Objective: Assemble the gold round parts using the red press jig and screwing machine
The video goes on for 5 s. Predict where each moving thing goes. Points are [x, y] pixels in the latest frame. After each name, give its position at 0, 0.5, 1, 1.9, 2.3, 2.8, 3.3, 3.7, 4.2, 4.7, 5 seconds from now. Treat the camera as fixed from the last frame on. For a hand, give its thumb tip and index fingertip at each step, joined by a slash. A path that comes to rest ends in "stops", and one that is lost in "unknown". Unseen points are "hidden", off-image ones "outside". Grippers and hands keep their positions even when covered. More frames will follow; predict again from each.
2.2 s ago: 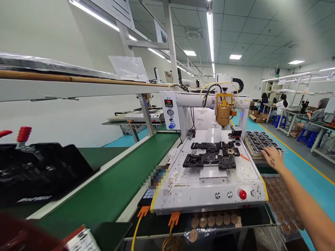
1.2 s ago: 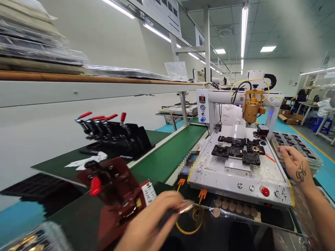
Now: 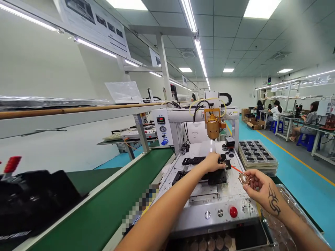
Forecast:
gold round watch case: [244, 179] [235, 164] [222, 166] [214, 161] stops
gold round watch case: [222, 162] [213, 163] [200, 163] outside outside outside outside outside outside outside outside
left hand: [225, 167]/[221, 161] [227, 160]/[224, 159] [204, 168]/[205, 164] outside/[186, 246] outside outside outside outside outside outside outside
right hand: [245, 186]/[244, 177] [234, 168]/[235, 164] [222, 167]/[223, 165] [250, 210]/[257, 209] outside outside outside outside outside outside outside

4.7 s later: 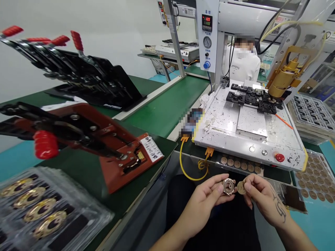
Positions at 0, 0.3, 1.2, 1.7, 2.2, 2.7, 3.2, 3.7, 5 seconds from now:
gold round watch case: [229, 186] [229, 187] [230, 190] [227, 187] [221, 181] [219, 184] [220, 183] [215, 186] [137, 154]
bronze round disc: [241, 188] [237, 188] [231, 191] [228, 188] [220, 183] [218, 187] [219, 185] [215, 188] [121, 161]
left hand: [226, 185]/[230, 176] [226, 187]/[231, 176] [229, 191]/[235, 180] [226, 193]/[230, 177] [220, 187]/[220, 183] [221, 192]/[219, 187] [224, 189]/[220, 189] [218, 189]/[217, 189] [127, 173]/[129, 167]
right hand: [244, 183]/[247, 191] [241, 183]/[244, 192] [234, 188]/[238, 195] [231, 188]/[231, 185] [223, 185]/[221, 184] [221, 185]/[220, 185] [221, 184]/[222, 186] [219, 196]/[209, 182] [138, 161]/[137, 153]

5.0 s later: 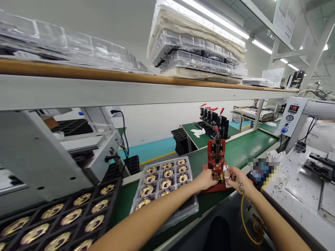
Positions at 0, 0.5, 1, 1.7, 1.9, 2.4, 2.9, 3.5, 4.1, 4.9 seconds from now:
gold round watch case: [227, 174] [219, 177] [218, 179] stops
bronze round disc: [227, 174] [219, 176] [214, 177] hidden hidden hidden hidden hidden hidden hidden
gold watch case with bronze back: [216, 177] [203, 174] [179, 178] [201, 188] [211, 196] [230, 203] [234, 206] [159, 250] [251, 228] [264, 233]
red-handled press jig lever: [217, 130] [217, 130] [217, 130] [220, 154] stops
left hand: [218, 184]/[220, 180] [206, 181]/[205, 177] [182, 181]/[184, 174] [198, 197]/[205, 186] [206, 205]/[215, 191] [232, 206]/[228, 203] [238, 208]/[233, 209] outside [257, 241]/[254, 247] [271, 248]/outside
right hand: [226, 179]/[226, 174] [216, 178]/[218, 176] [227, 138]/[226, 146] [221, 167]/[214, 158] [227, 183]/[220, 180] [236, 199]/[228, 204] [239, 203]/[231, 208] [223, 242]/[216, 239] [263, 235]/[259, 245] [276, 232]/[272, 245]

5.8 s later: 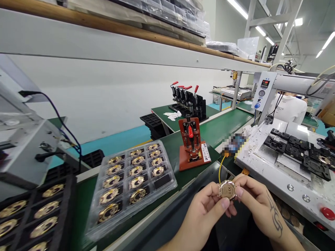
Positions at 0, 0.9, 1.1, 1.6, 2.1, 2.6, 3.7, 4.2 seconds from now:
gold watch case with bronze back: [228, 190] [229, 190] [231, 186] [237, 176] [239, 177] [240, 179] [252, 200] [252, 198]
left hand: [229, 198]/[231, 202] [233, 198]/[232, 203] [235, 195]/[231, 199] [244, 189]/[238, 192] [246, 189]/[238, 190] [248, 193]/[245, 193] [257, 212]/[254, 216] [258, 208]/[254, 212]
right hand: [236, 188]/[233, 199] [239, 186]/[236, 198] [241, 183]/[237, 193] [247, 171]/[240, 178] [251, 172]/[245, 183] [250, 171]/[245, 184] [260, 192]/[256, 204] [262, 191]/[258, 202]

